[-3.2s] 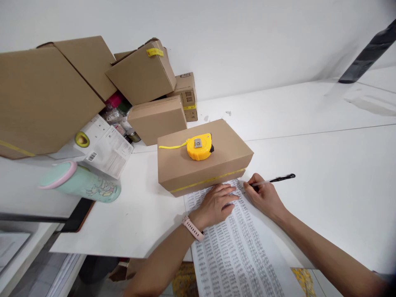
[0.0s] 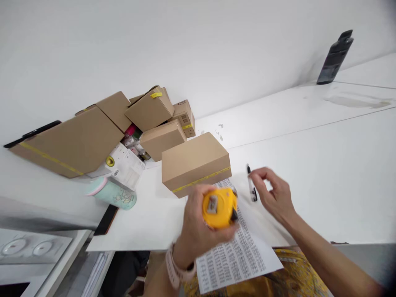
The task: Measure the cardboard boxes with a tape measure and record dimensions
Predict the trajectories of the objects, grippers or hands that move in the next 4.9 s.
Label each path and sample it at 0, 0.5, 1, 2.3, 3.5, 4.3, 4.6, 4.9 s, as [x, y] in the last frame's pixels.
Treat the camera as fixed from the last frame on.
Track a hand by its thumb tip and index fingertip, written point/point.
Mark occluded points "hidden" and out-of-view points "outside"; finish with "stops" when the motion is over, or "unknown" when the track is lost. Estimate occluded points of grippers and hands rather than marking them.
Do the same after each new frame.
yellow tape measure: [219, 208] [218, 240] [186, 214] [149, 173] [154, 183] [224, 192] [229, 202] [232, 205]
left hand: [230, 221]/[216, 190] [227, 269]/[214, 223] [190, 224]/[178, 199] [144, 167]/[147, 170] [151, 186]/[149, 174] [197, 176]/[210, 183] [205, 182]/[212, 187] [210, 183]/[215, 187]
right hand: [254, 175]/[250, 180] [231, 242]/[228, 232] [245, 191]/[251, 199] [205, 144]/[213, 144] [206, 141]/[214, 141] [181, 139]/[186, 141] [185, 142]/[189, 144] [186, 142]/[188, 144]

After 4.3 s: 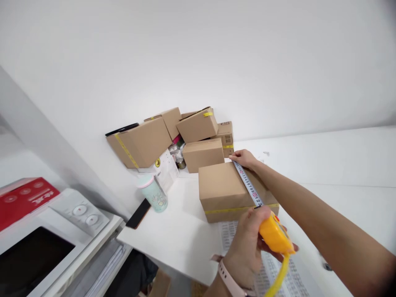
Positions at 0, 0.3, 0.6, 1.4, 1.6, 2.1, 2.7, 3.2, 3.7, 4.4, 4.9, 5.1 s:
yellow tape measure: [275, 234] [282, 249] [288, 255] [197, 243] [200, 234] [197, 193] [243, 228] [253, 245] [269, 254] [264, 252] [272, 253] [236, 192]
cardboard box with yellow tape: [234, 192] [234, 192] [234, 192] [234, 192] [242, 196] [244, 188] [245, 181] stops
left hand: [266, 206]/[276, 218] [276, 217]/[276, 224] [284, 220]/[281, 227] [201, 232]/[191, 217] [205, 223]/[198, 215] [198, 180]/[200, 179] [246, 200]/[258, 216] [253, 208]/[266, 225] [259, 214]/[270, 227] [265, 219]/[267, 226] [299, 281]/[250, 204] [249, 201]/[236, 171]
right hand: [228, 157]/[233, 161] [231, 161]/[235, 165] [232, 161]/[234, 165] [291, 177]/[283, 182] [295, 197]/[274, 195] [268, 170]/[267, 167] [240, 149]/[236, 153] [236, 157]/[237, 160] [238, 158]/[239, 160] [240, 148]/[240, 151] [294, 232]/[280, 227] [310, 205]/[319, 216]

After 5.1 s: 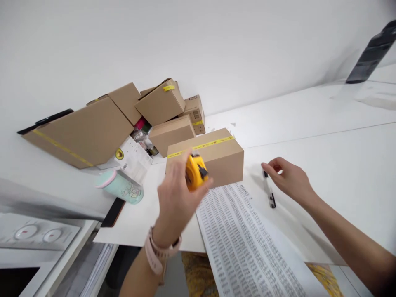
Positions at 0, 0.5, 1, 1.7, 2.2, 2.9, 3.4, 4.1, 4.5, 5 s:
yellow tape measure: [196, 172] [190, 150] [185, 146] stops
black and clear pen: [269, 188] [280, 187] [289, 178] [267, 182] [266, 185] [267, 186] [269, 186] [271, 186] [271, 186] [275, 187]
left hand: [207, 178]/[191, 151] [196, 151]/[191, 140] [238, 189]/[241, 185] [248, 218]/[246, 194] [245, 213]/[247, 202] stops
right hand: [262, 166]/[269, 173] [269, 180]/[268, 176] [273, 183]/[274, 188] [248, 187]/[254, 193] [249, 192]/[257, 198] [249, 193]/[258, 199] stops

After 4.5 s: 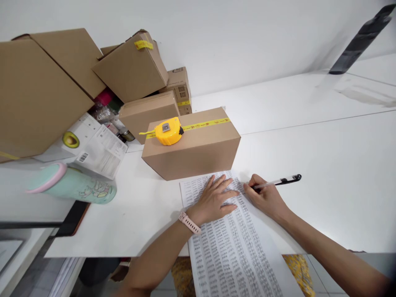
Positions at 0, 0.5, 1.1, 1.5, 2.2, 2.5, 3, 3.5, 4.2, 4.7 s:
yellow tape measure: [168, 131] [168, 131] [168, 131] [168, 131] [168, 131] [168, 131] [168, 131] [168, 131] [167, 127] [146, 152]
black and clear pen: [275, 182] [279, 183] [276, 181] [277, 182] [278, 180] [276, 181] [286, 196] [315, 206] stops
cardboard box with yellow tape: [192, 145] [192, 145] [192, 145] [192, 145] [192, 145] [192, 145] [192, 145] [192, 145] [192, 145] [206, 156]
left hand: [237, 207]/[239, 194] [237, 207]/[239, 194] [236, 207]/[239, 194] [237, 207]/[239, 194] [236, 207]/[239, 194] [236, 207]/[239, 194] [236, 207]/[239, 194] [179, 158]/[168, 144] [182, 133]/[165, 120] [149, 147]/[153, 139]
right hand: [244, 184]/[253, 191] [245, 184]/[254, 190] [244, 184]/[253, 191] [244, 183]/[253, 190] [245, 183]/[254, 190] [245, 184]/[254, 190] [259, 174]/[258, 174] [270, 176]/[255, 168] [272, 177]/[259, 167] unknown

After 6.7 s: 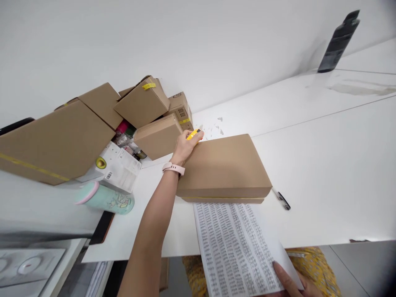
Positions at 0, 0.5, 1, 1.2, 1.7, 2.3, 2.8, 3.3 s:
yellow tape measure: [192, 135] [188, 136] [237, 196] [223, 205] [153, 173] [155, 172] [155, 172] [152, 168]
cardboard box with yellow tape: [223, 169] [215, 166] [211, 167] stops
left hand: [203, 133]/[197, 139] [197, 135]/[189, 139] [262, 226]/[243, 182] [245, 229]/[225, 184] [160, 170]/[158, 166] [159, 163]/[162, 167] [159, 163]/[162, 168] [154, 161]/[160, 161]

